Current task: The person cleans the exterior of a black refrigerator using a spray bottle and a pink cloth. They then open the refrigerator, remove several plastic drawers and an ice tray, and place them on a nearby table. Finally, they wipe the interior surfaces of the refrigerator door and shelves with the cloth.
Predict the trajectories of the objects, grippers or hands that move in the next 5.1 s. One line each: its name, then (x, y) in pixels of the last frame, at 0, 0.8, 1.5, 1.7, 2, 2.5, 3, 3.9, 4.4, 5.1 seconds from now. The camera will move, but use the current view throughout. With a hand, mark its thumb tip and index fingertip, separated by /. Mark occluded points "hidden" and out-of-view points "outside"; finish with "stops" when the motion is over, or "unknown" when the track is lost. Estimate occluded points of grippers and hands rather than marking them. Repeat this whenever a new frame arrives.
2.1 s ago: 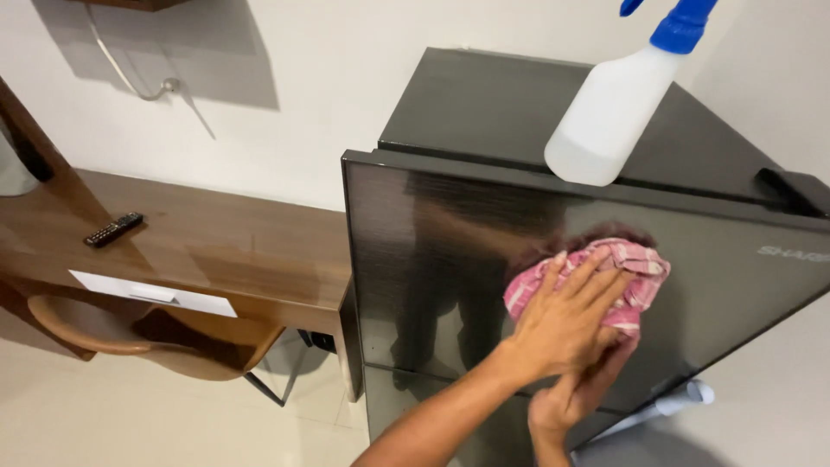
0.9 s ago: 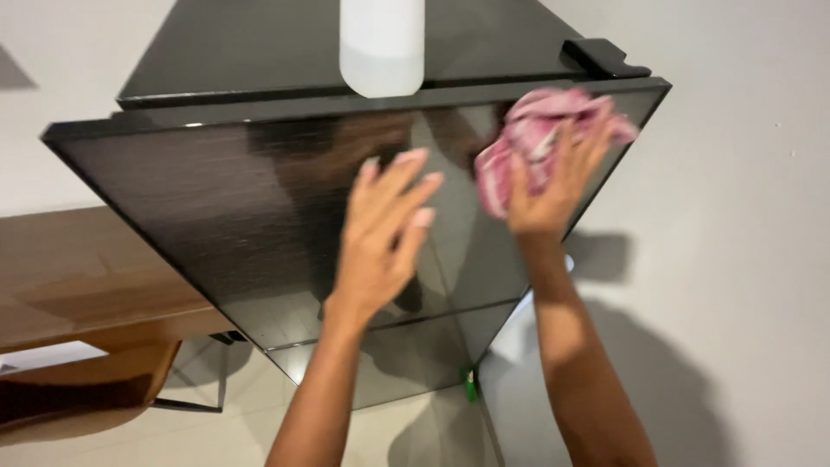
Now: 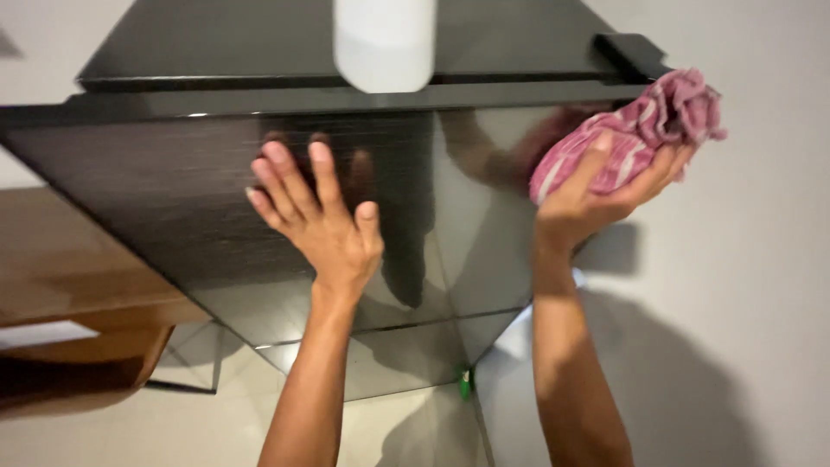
pink striped cloth: (629, 140) (315, 195) (196, 205) (242, 263) (349, 264) (421, 250) (521, 223) (456, 290) (250, 305) (282, 345)
left hand: (367, 196)/(313, 147) (137, 281)/(126, 243) (127, 292)/(167, 257) (150, 305)/(189, 272) (196, 311)/(187, 280) (322, 316)/(302, 275) (367, 306)/(344, 266) (429, 368)/(424, 318) (288, 313)/(213, 313) (317, 341)/(253, 346)
right hand: (596, 143)/(660, 135) (282, 226)/(297, 203) (188, 246)/(185, 216) (246, 293)/(235, 275) (338, 288)/(340, 270) (401, 257)/(431, 237) (513, 228)/(554, 221) (466, 300)/(484, 292) (359, 321)/(312, 311) (391, 366)/(395, 335)

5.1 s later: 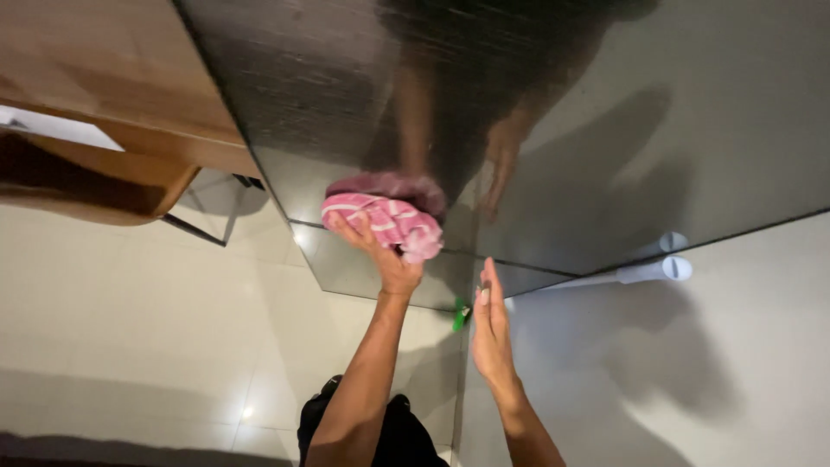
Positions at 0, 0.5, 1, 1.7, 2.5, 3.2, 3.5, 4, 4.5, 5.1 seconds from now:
pink striped cloth: (384, 223) (442, 245) (536, 254) (747, 206) (577, 134) outside outside (258, 65) (246, 46) (265, 50)
black refrigerator door: (486, 136) (486, 136) (486, 136) (486, 136) (486, 136) (486, 136) (486, 136) (499, 94) (500, 117) (542, 142)
left hand: (418, 235)/(357, 211) (465, 267)/(450, 237) (544, 278)/(586, 265) (742, 244)/(818, 216) (586, 174)/(622, 122) outside outside (284, 61)/(276, 20) (269, 41)/outside (304, 80)/outside
right hand: (486, 293)/(489, 263) (505, 302)/(530, 276) (567, 311)/(571, 290) (755, 318)/(766, 253) (540, 225)/(577, 171) (319, 61)/outside (263, 1)/outside outside outside outside

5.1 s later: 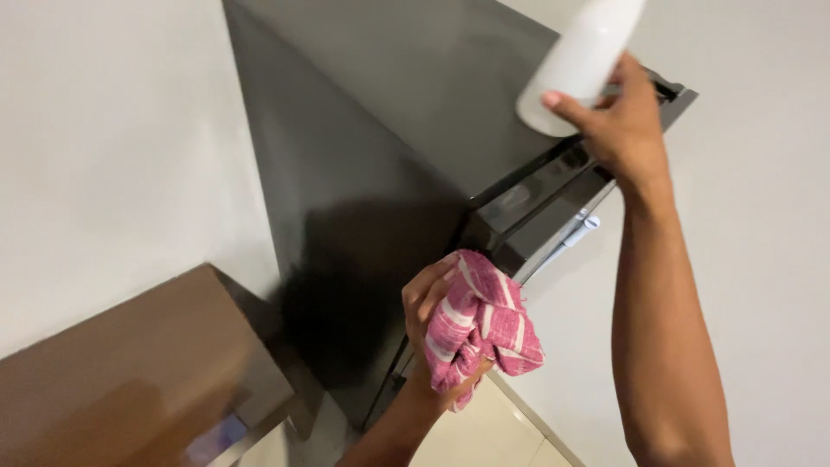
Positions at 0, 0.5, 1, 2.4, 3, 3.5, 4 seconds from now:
pink striped cloth: (477, 324) (501, 310) (585, 344) (782, 67) outside outside outside
white spray bottle with blue nozzle: (584, 62) (518, 58) (518, 58) hidden hidden hidden hidden
black refrigerator door: (571, 208) (586, 191) (665, 258) (769, 235) (769, 220) (749, 214) (755, 198)
left hand: (507, 313)/(466, 279) (531, 312)/(485, 276) (631, 336)/(596, 293) (828, 34)/outside outside outside outside
right hand: (549, 97)/(594, 51) (528, 238)/(549, 218) (828, 321)/(820, 319) outside outside outside outside

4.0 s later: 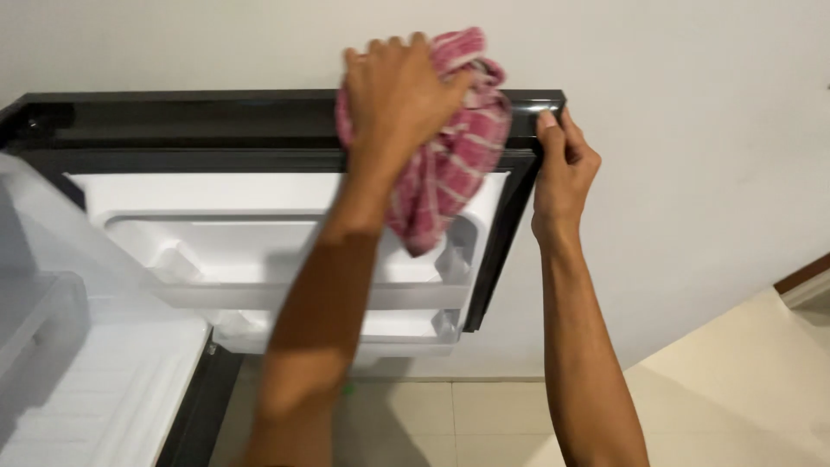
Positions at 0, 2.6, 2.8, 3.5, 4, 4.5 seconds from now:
pink striped cloth: (438, 136) (444, 304) (436, 344) outside outside outside
black refrigerator door: (311, 221) (235, 193) (281, 227) stops
left hand: (469, 74)/(414, 59) (377, 40)/(358, 72) (344, 85)/(340, 91) outside outside outside
right hand: (552, 118)/(551, 100) (452, 288)/(465, 278) (430, 318)/(442, 308) outside outside outside

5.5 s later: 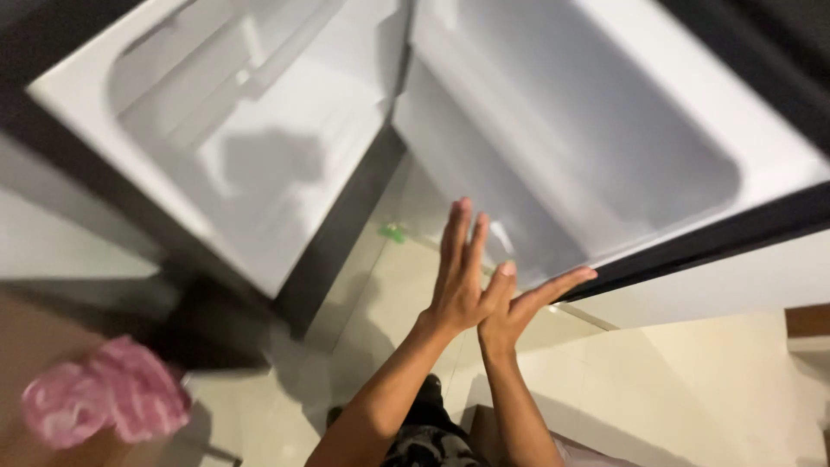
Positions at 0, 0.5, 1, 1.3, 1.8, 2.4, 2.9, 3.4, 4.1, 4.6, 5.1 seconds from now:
black refrigerator door: (597, 143) (610, 94) (587, 25) stops
translucent plastic shelf rail: (486, 175) (486, 175) (486, 175) (613, 26) (606, 26) (623, 32) (666, 23) (598, 78) (434, 170) (285, 239) (123, 378)
left hand: (503, 262)/(477, 212) (612, 212)/(606, 156) (713, 128)/(709, 79) (755, 90)/(735, 68) (783, 43)/(767, 46) (796, 50)/(806, 27) (800, 14)/outside (714, 57)/(680, 47) (525, 146)/(484, 151) (334, 268)/(281, 265) (126, 443)/(124, 430)
right hand: (509, 265)/(585, 266) (615, 225)/(663, 211) (741, 127)/(671, 131) (783, 93)/(705, 102) (807, 47)/(739, 51) (821, 53)/(777, 46) outside/(820, 31) (790, 71)/(723, 65) (631, 101)/(590, 91) (445, 210)/(409, 199) outside/(118, 459)

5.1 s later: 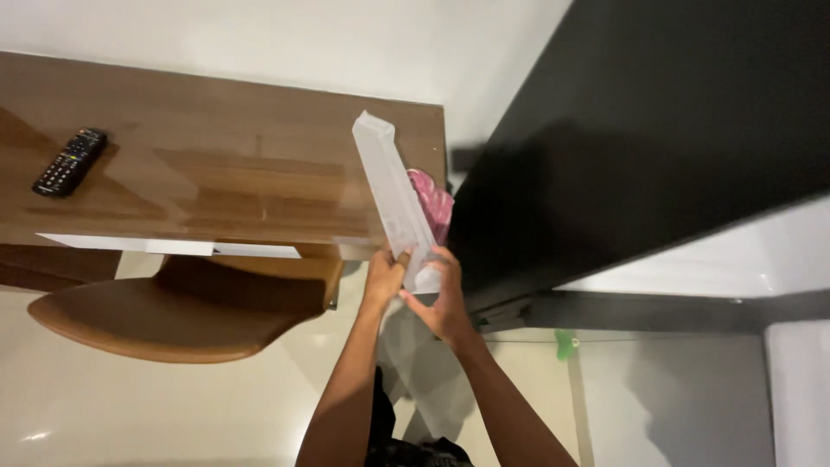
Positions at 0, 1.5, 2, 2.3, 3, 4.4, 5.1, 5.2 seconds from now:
black refrigerator door: (800, 396) (800, 396) outside outside outside stops
translucent plastic shelf rail: (396, 201) (334, 170) stops
translucent plastic shelf rail: outside outside outside outside (780, 443) (804, 459) (747, 431) (726, 410)
left hand: (410, 247)/(412, 239) (590, 363)/(620, 360) (686, 460)/(704, 453) outside outside outside (811, 462)/outside (777, 436)/(800, 447)
right hand: (404, 292)/(431, 261) (589, 373)/(628, 375) outside outside outside outside outside outside

